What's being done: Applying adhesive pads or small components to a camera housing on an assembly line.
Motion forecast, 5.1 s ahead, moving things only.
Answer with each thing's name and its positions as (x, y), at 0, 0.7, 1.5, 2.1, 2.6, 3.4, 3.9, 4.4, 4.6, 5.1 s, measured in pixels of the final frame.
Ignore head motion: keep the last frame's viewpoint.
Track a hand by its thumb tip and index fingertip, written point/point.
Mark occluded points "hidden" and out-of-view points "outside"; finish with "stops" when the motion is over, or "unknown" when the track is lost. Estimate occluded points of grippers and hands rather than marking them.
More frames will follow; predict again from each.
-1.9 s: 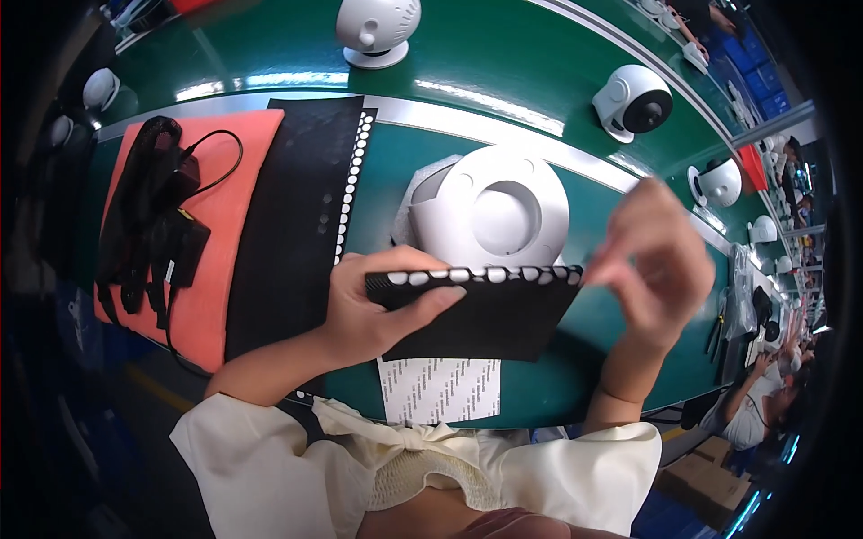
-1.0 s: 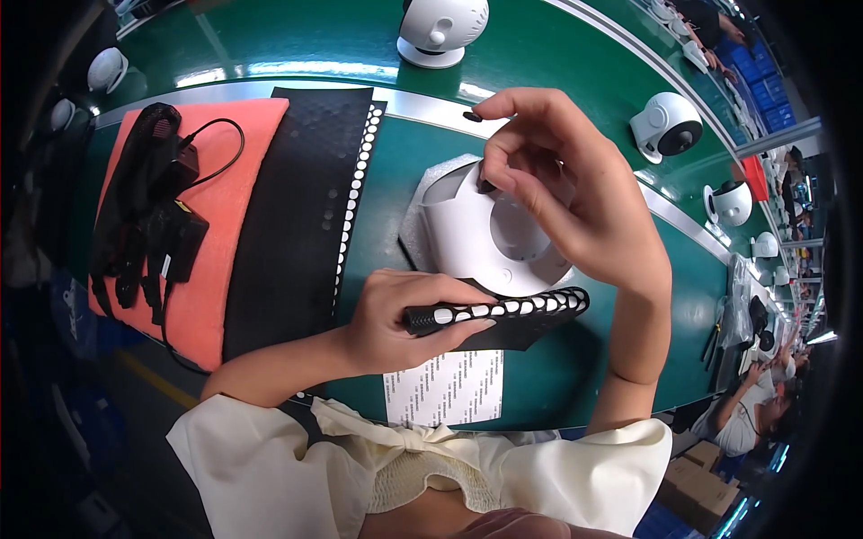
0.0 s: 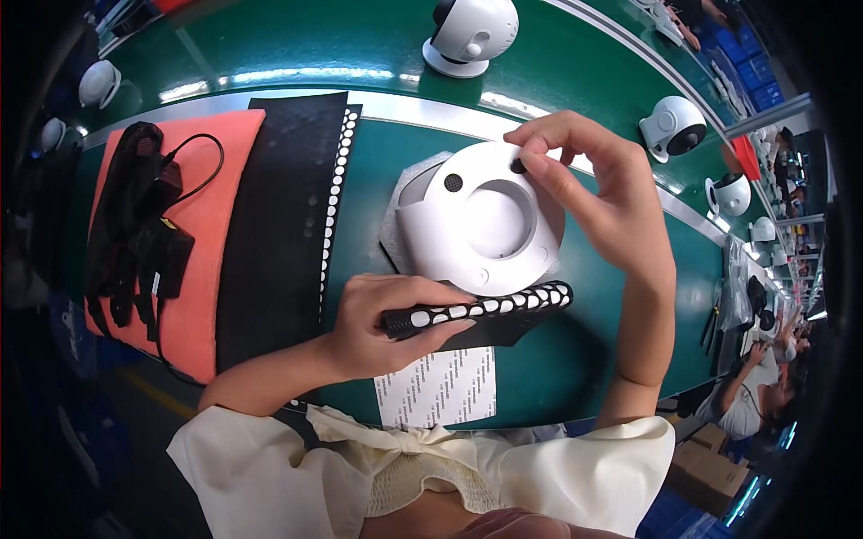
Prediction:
black adhesive pad sheet: (479, 317) (476, 328) (462, 334) (457, 303) (441, 313) (454, 303) (439, 297) (388, 266) (384, 258) (376, 242)
white round camera housing: (483, 220) (483, 220) (483, 220) (483, 220) (483, 220) (483, 220) (483, 220) (387, 195) (411, 95) (499, 51)
small round black pad: (518, 166) (497, 151) (497, 151) (497, 151) (497, 151) (497, 151) (497, 151) (497, 151) hidden hidden
small round black pad: hidden hidden hidden (488, 258) (443, 247) (449, 254) (449, 254) (449, 254) (387, 121) hidden
small round black pad: hidden hidden hidden (513, 190) (527, 271) (511, 237) (462, 230) (416, 225) (429, 130) hidden
left hand: (458, 327)/(465, 302) (452, 318)/(441, 305) (452, 320)/(438, 308) (449, 319)/(437, 303) (442, 323)/(432, 300) (433, 321)/(426, 300) (417, 317)/(412, 295) (354, 279)/(350, 263) (356, 275)/(351, 259) (351, 259)/(348, 243)
right hand: (537, 161)/(535, 159) (546, 303)/(559, 256) (491, 319)/(505, 289) (500, 261)/(509, 190) (484, 282)/(449, 245) (521, 234)/(520, 228) (489, 272)/(508, 225) (368, 187)/(388, 170) (415, 100)/(419, 92) (453, 88)/(474, 94)

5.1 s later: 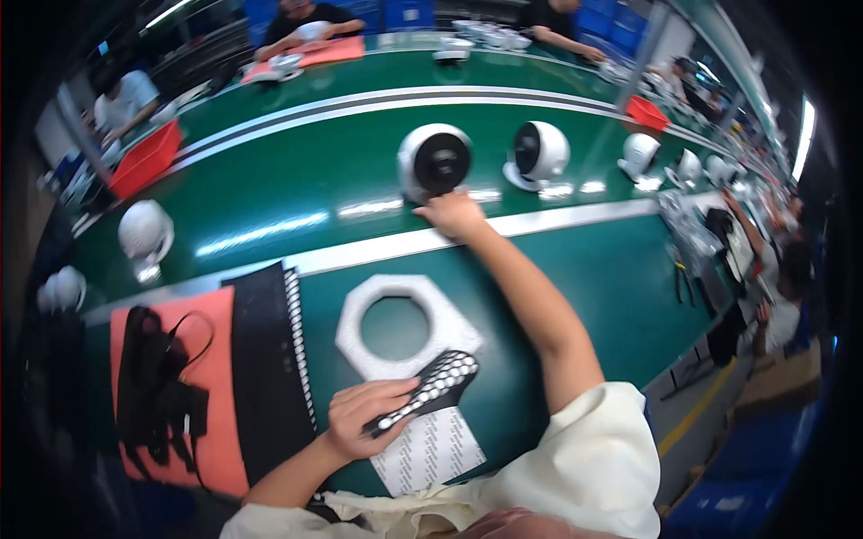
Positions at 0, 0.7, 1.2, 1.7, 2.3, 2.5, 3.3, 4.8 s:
black adhesive pad sheet: (429, 388) (413, 374) (417, 374) (415, 377) (412, 381) (410, 381) (397, 377) (420, 377)
white round camera housing: (436, 163) (464, 164) (481, 167) (551, 182) stops
white round camera housing: (146, 232) (146, 232) (146, 232) (146, 232) (146, 232) (146, 232) (146, 232) (266, 187)
left hand: (408, 414)/(403, 400) (400, 358)/(387, 362) (401, 360)/(388, 359) (401, 363)/(388, 361) (397, 372)/(385, 365) (391, 376)/(381, 368) (367, 372)/(362, 375) (414, 375)/(400, 368)
right hand: (414, 215)/(431, 213) (456, 207)/(465, 204) (461, 210)/(479, 206) (454, 211)/(468, 204) (414, 233)/(425, 239) (410, 235)/(422, 244) (394, 244)/(407, 253) (298, 233)/(285, 217)

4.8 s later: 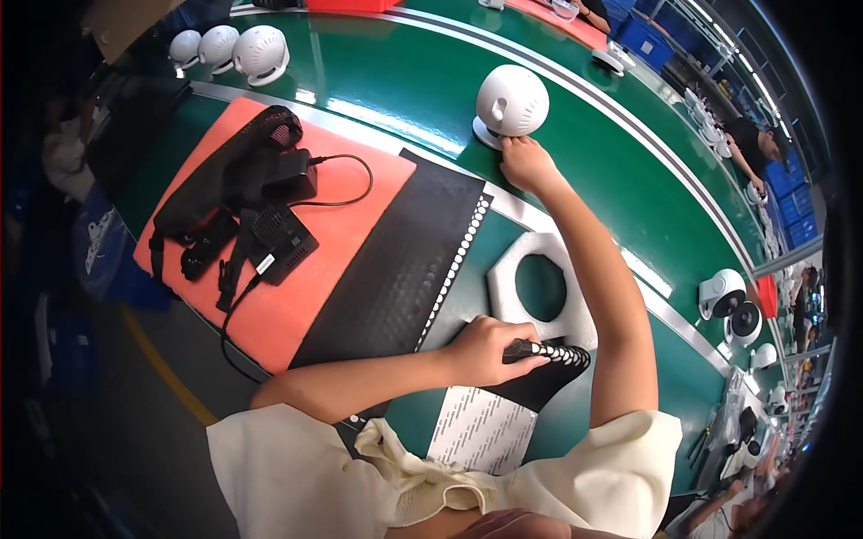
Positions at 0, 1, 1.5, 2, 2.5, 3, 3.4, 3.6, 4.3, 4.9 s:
black adhesive pad sheet: (542, 369) (549, 383) (552, 366) (543, 360) (550, 350) (546, 352) (546, 349) stops
white round camera housing: (511, 104) (562, 271) stops
small round black pad: hidden hidden hidden hidden hidden (597, 204) (588, 208) (597, 204) (602, 244) (606, 244)
left hand: (538, 364)/(533, 349) (530, 357)/(521, 353) (530, 360)/(531, 327) (526, 348)/(519, 340) (534, 342)/(526, 337) (534, 346)/(528, 337) (535, 345)/(530, 334) (536, 344)/(529, 333) stops
right hand: (507, 161)/(504, 140) (618, 310)/(596, 316) (592, 364)/(600, 351) (591, 358)/(599, 341) (597, 349)/(610, 342) (590, 244)/(598, 208) (585, 244)/(592, 210) (588, 262)/(603, 215) (610, 240)/(602, 243) (620, 265)/(619, 243)

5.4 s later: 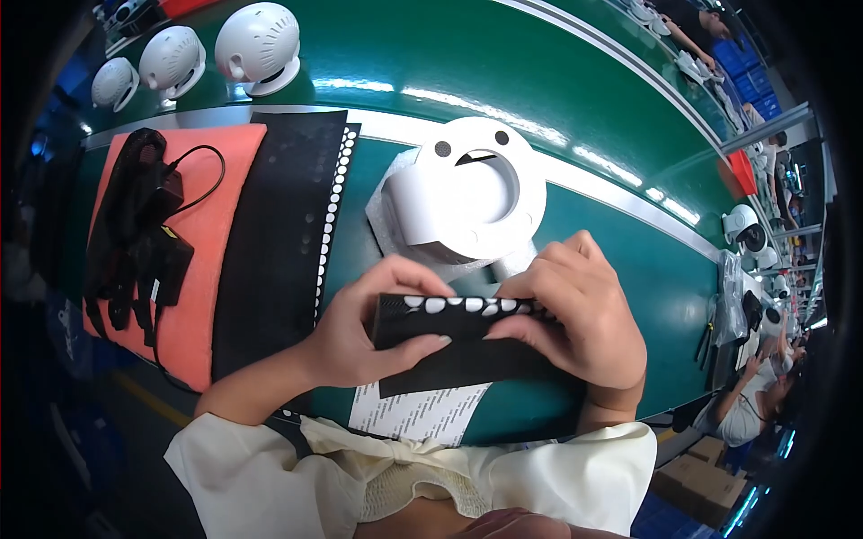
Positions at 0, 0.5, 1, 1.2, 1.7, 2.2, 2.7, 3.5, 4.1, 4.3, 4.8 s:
black adhesive pad sheet: (458, 337) (458, 341) (435, 345) (435, 347) (474, 319) (459, 311) (471, 313) (465, 312) (473, 323) (471, 327) (475, 320)
white round camera housing: (467, 191) (467, 191) (467, 191) (467, 191) (467, 191) (467, 191) (467, 191) (467, 191) (499, 232) (521, 242) (638, 105)
small round black pad: (442, 148) (442, 148) (442, 148) (442, 148) (442, 148) (442, 148) (442, 148) (442, 148) (484, 184) (534, 201) hidden
small round black pad: (502, 137) (502, 137) (502, 137) (502, 137) (502, 137) (502, 137) (502, 137) (502, 137) (543, 191) (581, 220) hidden
small round black pad: hidden hidden hidden hidden (479, 238) (469, 240) (474, 240) (474, 240) (477, 277) (501, 285) hidden
small round black pad: hidden hidden hidden hidden (479, 192) (486, 234) (538, 221) (524, 225) (536, 278) (550, 292) hidden
left hand: (445, 339)/(440, 295) (441, 329)/(425, 317) (434, 325)/(426, 311) (436, 319)/(427, 305) (445, 321)/(428, 310) (437, 311)/(424, 294) (440, 314)/(421, 294) (433, 318)/(415, 300) (438, 332)/(430, 319) (441, 334)/(433, 322) (445, 322)/(437, 312)
right hand: (499, 331)/(514, 299) (475, 328)/(489, 289) (473, 332)/(452, 292) (461, 336)/(446, 318) (504, 230)/(496, 194) (493, 245)/(500, 225) (553, 223)/(551, 225) (535, 268)/(535, 244) (478, 221)/(478, 207) (525, 234)/(543, 218) (619, 142)/(616, 129)

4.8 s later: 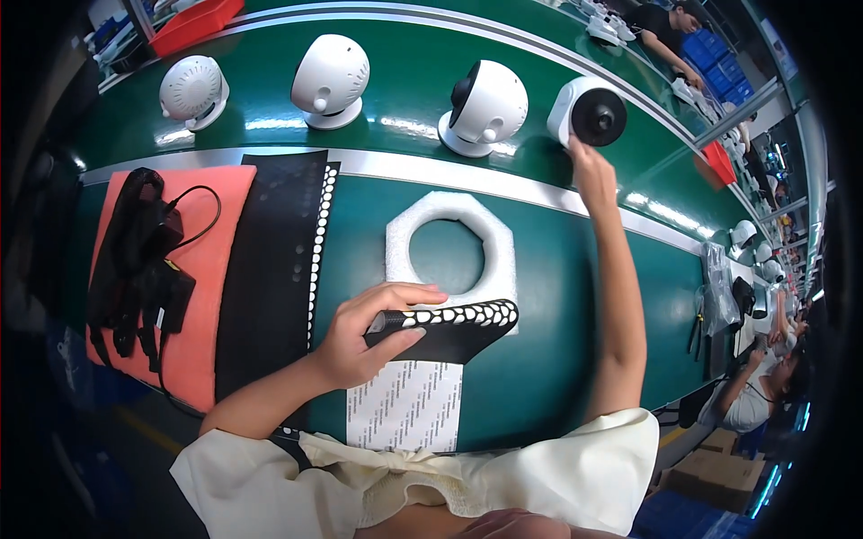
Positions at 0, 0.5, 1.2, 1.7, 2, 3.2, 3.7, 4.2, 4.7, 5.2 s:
black adhesive pad sheet: (445, 327) (442, 325) (435, 339) (424, 326) (429, 329) (416, 334) (442, 330) (438, 329) (450, 353) (453, 359)
white round camera housing: (588, 115) (594, 124) (686, 186) stops
white round camera housing: (485, 105) (485, 105) (519, 140) (445, 242) (436, 246) (436, 246) (436, 246) (436, 246) (432, 245) (432, 267)
small round black pad: hidden hidden hidden hidden hidden hidden (440, 201) (420, 214) (401, 228) (401, 228)
small round black pad: hidden hidden hidden hidden hidden hidden (438, 158) (419, 191) (444, 208) (470, 227)
left hand: (418, 332)/(410, 323) (415, 331)/(424, 310) (391, 329)/(386, 312) (377, 316)/(376, 305) (388, 321)/(392, 295) (408, 321)/(402, 319) (417, 344)/(401, 332) (417, 340)/(405, 329) (424, 368)/(406, 354) (410, 356)/(409, 351)
right hand: (575, 153)/(571, 140) (545, 170)/(559, 156) (617, 146)/(584, 137) (526, 222)/(510, 243) (474, 333)/(495, 279) (443, 369)/(447, 351) (456, 190)/(451, 159) (461, 227)/(434, 200) (503, 246)/(485, 214) (485, 223)/(479, 218)

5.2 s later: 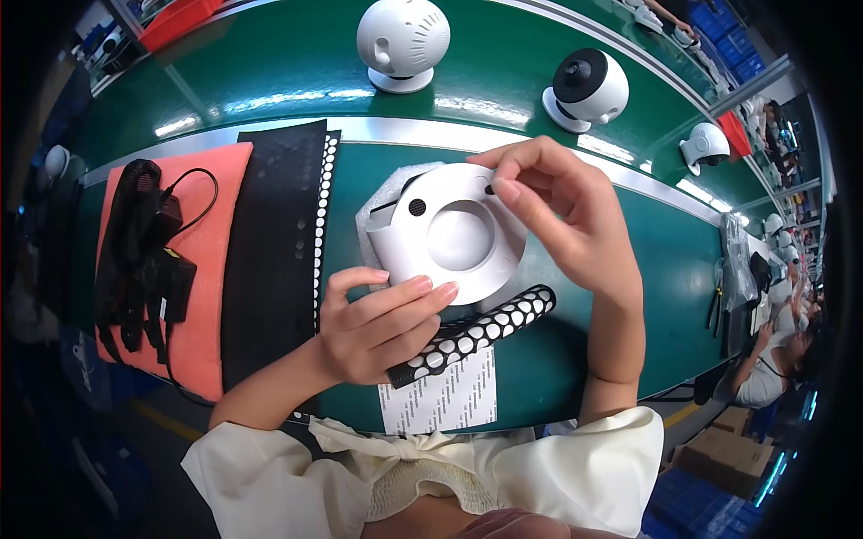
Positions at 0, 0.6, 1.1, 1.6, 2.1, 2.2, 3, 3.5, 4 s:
black adhesive pad sheet: (472, 337) (466, 340) (444, 326) (434, 338) (442, 300) (440, 299) (430, 283) (468, 299) (471, 311)
white round camera housing: (448, 236) (443, 234) (443, 215) stops
small round black pad: (491, 190) (482, 183) (470, 166) stops
small round black pad: hidden hidden hidden hidden (526, 221) (504, 234) (481, 239) (466, 242) (459, 255)
small round black pad: hidden hidden hidden hidden hidden hidden hidden (482, 210) (466, 237)
left hand: (425, 334)/(425, 328) (430, 337)/(426, 326) (434, 336)/(429, 313) (434, 336)/(422, 332) (395, 302)/(373, 303) (381, 288)/(365, 298) (394, 268)/(385, 294) (443, 325)/(430, 307) (441, 339)/(428, 312)
right hand: (507, 185)/(501, 180) (498, 217)/(495, 193) (480, 319)/(463, 284) (455, 327)/(456, 304) (537, 283)/(545, 219) (518, 280)/(523, 236) (506, 257)/(495, 235) (489, 237)/(490, 203) (479, 252)/(479, 231)

